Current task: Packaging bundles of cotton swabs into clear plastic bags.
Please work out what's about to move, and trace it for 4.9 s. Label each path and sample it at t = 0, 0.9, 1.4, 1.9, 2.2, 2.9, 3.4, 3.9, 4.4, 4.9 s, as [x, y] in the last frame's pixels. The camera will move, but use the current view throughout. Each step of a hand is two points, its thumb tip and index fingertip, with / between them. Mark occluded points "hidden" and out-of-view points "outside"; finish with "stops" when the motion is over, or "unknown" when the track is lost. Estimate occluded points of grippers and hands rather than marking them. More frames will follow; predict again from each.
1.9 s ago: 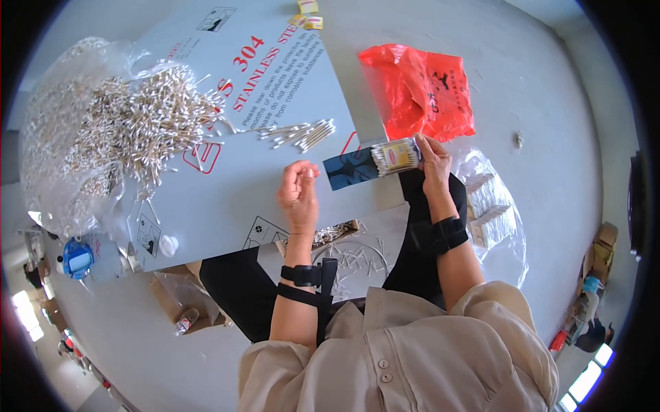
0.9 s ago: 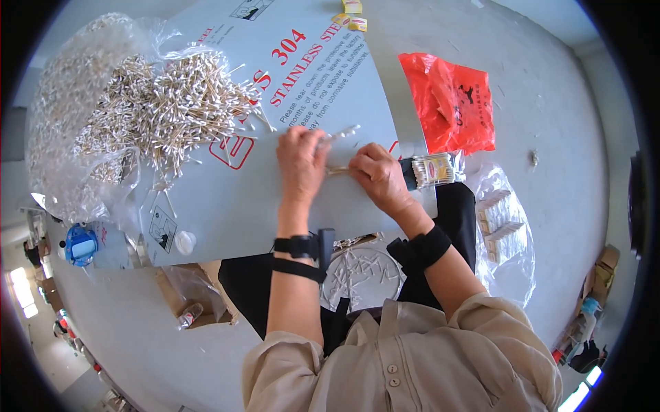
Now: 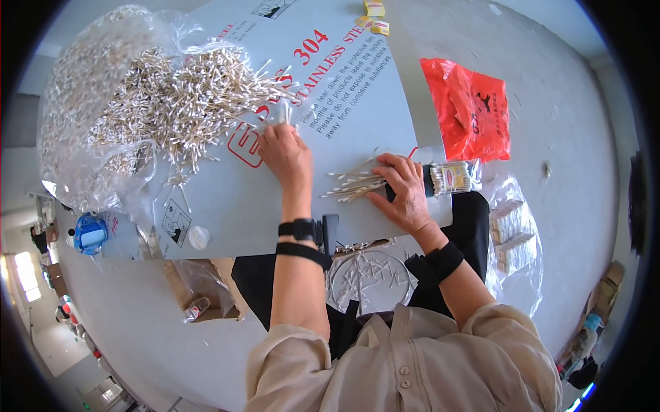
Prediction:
left hand: [293, 133]/[288, 130] [320, 151]/[310, 133] [307, 106]/[301, 108] [345, 212]/[339, 193] [364, 199]/[338, 168] [384, 190]/[348, 154] [309, 186]/[289, 164] [314, 172]/[296, 152] [330, 152]/[329, 147] [339, 162]/[338, 157]
right hand: [373, 196]/[379, 171] [399, 125]/[409, 113] [393, 147]/[396, 145] [390, 146]/[391, 145] [381, 140]/[384, 140] [400, 159]/[395, 150] [400, 169]/[392, 149] [396, 165]/[388, 145] [372, 165]/[371, 154] [369, 147]/[372, 140]

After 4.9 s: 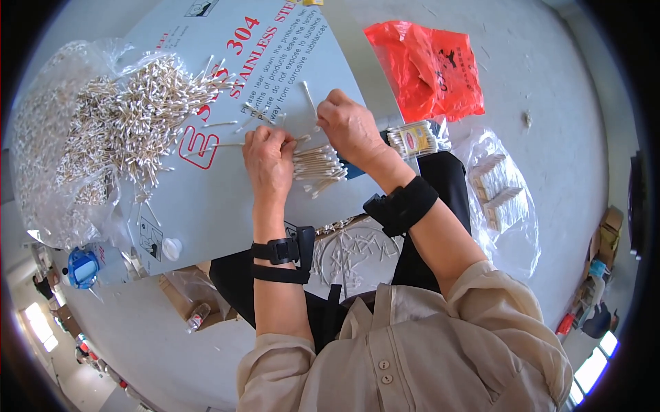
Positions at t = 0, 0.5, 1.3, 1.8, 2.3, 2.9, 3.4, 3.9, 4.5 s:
left hand: [291, 144]/[289, 139] [350, 174]/[306, 139] [280, 171]/[265, 146] [275, 148]/[259, 127] [284, 150]/[286, 138] [292, 135]/[290, 130] [350, 174]/[310, 132] [296, 148]/[296, 138] [301, 140]/[301, 139]
right hand: [320, 122]/[322, 115] [360, 140]/[352, 133] [355, 149]/[346, 127] [336, 130]/[330, 111] [331, 127]/[318, 117] [326, 137]/[326, 132] [357, 136]/[349, 128] [353, 154]/[352, 142] [356, 148]/[352, 139]

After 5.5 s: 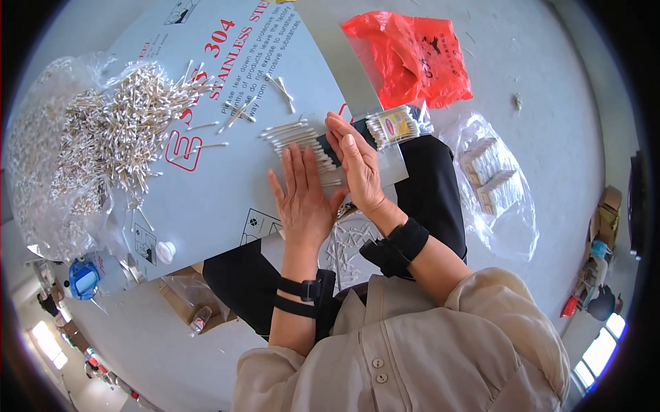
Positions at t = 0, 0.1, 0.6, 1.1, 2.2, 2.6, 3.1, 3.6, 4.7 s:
bundle of cotton swabs: [306, 147] [307, 147] [308, 149] [310, 153] [310, 158] [312, 159] [314, 159] [308, 157] [307, 160]
left hand: [344, 187]/[307, 149] [344, 180]/[303, 143] [334, 183]/[307, 150] [330, 182]/[308, 156] [328, 183]/[315, 160] [309, 175]/[302, 163] [305, 162]/[305, 159] [291, 152]/[291, 148] [290, 146]/[290, 144]
right hand: [350, 133]/[332, 117] [351, 137]/[333, 120] [350, 144]/[336, 125] [338, 154]/[337, 149] [332, 152]/[336, 149] [331, 156]/[336, 152] [331, 157]/[335, 152] [312, 141]/[313, 135] [312, 153]/[319, 149]

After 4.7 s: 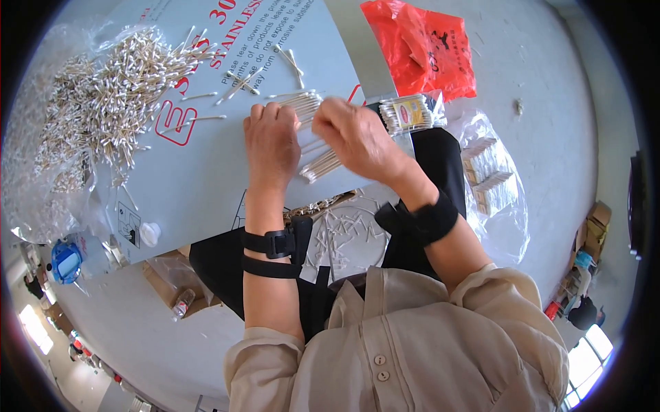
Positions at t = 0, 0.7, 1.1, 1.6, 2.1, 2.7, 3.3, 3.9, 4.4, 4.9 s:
left hand: [292, 124]/[293, 122] [349, 181]/[315, 140] [346, 182]/[316, 140] [318, 168]/[281, 137] [272, 134]/[257, 111] [267, 137]/[251, 115] [279, 147]/[263, 121] [259, 136]/[259, 137] [306, 129]/[305, 128] [274, 156]/[270, 156]
right hand: [320, 134]/[327, 130] [356, 176]/[360, 174] [331, 148]/[333, 145] [362, 178]/[356, 167] [356, 123]/[346, 100] [359, 109]/[347, 84] [359, 115]/[350, 90] [356, 169]/[349, 173] [349, 173]/[348, 172] [355, 165]/[351, 167]

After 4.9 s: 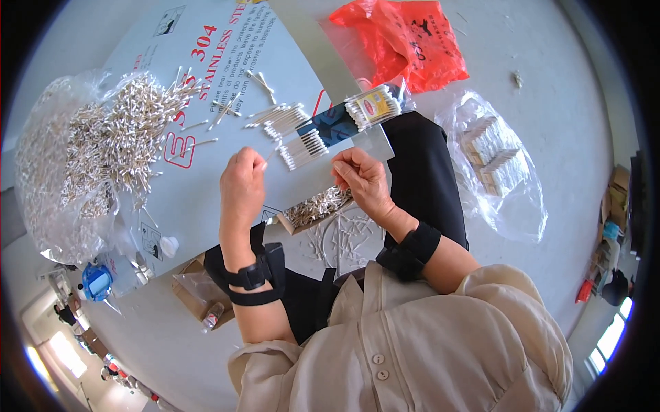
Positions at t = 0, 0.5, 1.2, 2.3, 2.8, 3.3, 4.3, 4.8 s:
bundle of cotton swabs: [296, 140] [296, 140] [296, 140] [296, 138] [297, 139] [304, 142] stops
single cotton swab: [270, 154] [288, 203] hidden hidden hidden hidden hidden hidden
left hand: [262, 166]/[257, 167] [281, 217]/[280, 211] [250, 160]/[244, 141] [255, 142]/[248, 125] [257, 145]/[250, 127] [275, 145]/[250, 127] [334, 167]/[295, 131] unknown
right hand: [336, 163]/[333, 166] [336, 161]/[333, 163] [334, 120]/[324, 110] [314, 112]/[311, 95] [317, 116]/[313, 98] [336, 110]/[329, 96] [339, 147]/[336, 144] [338, 146]/[333, 138]

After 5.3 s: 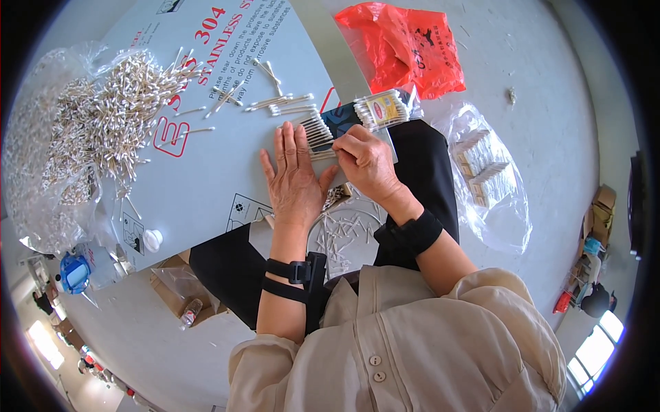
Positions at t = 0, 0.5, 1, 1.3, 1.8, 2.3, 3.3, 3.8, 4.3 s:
bundle of cotton swabs: [311, 139] [311, 138] [312, 139] [311, 140] [312, 139] [312, 139] [313, 138] [320, 132] [338, 124]
right hand: [340, 149]/[337, 144] [339, 148]/[336, 141] [336, 138]/[331, 128] [335, 138]/[330, 128] [336, 136]/[329, 125] [328, 123]/[323, 116] [342, 151]/[321, 113] [368, 131]/[378, 86] [366, 142]/[371, 92]

